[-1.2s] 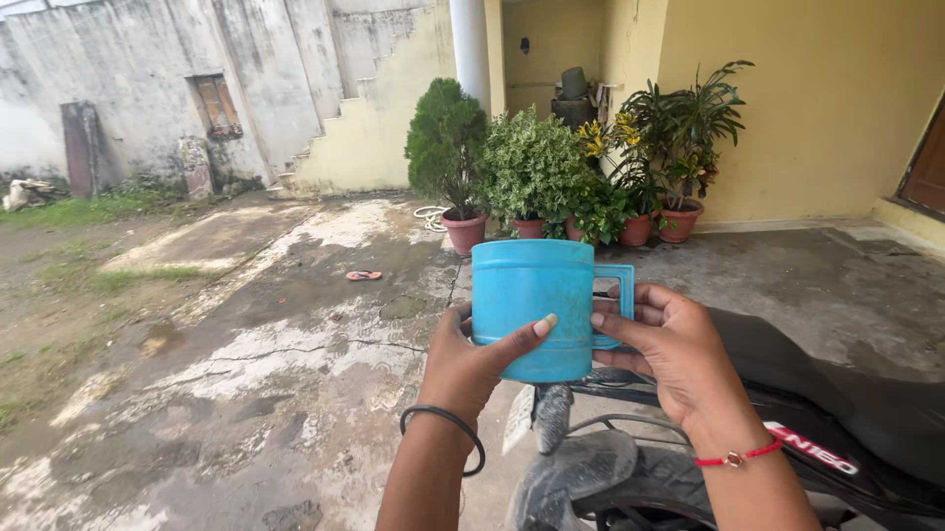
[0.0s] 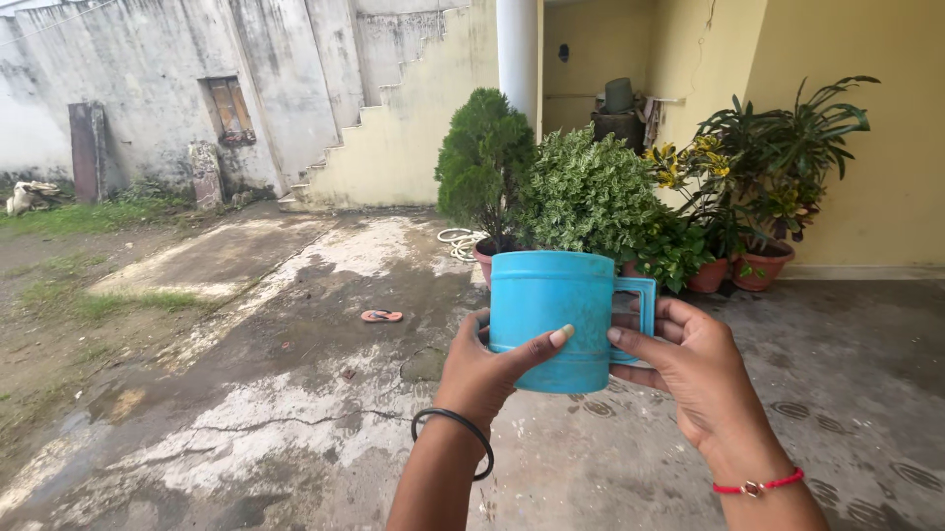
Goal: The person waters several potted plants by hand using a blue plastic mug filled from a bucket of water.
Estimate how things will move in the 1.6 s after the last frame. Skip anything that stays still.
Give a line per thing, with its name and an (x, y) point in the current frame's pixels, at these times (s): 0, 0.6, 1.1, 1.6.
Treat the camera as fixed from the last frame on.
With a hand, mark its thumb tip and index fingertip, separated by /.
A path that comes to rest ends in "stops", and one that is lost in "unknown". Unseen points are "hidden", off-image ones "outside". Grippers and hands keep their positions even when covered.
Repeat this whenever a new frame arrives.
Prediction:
blue plastic mug: (554, 320) (475, 236) (429, 193) (411, 167)
left hand: (559, 337)/(505, 315) (467, 239)/(455, 236) (424, 194)/(413, 196) (408, 165)/(399, 171)
right hand: (618, 333)/(622, 309) (511, 246)/(521, 237) (454, 196)/(462, 189) (431, 168)/(436, 164)

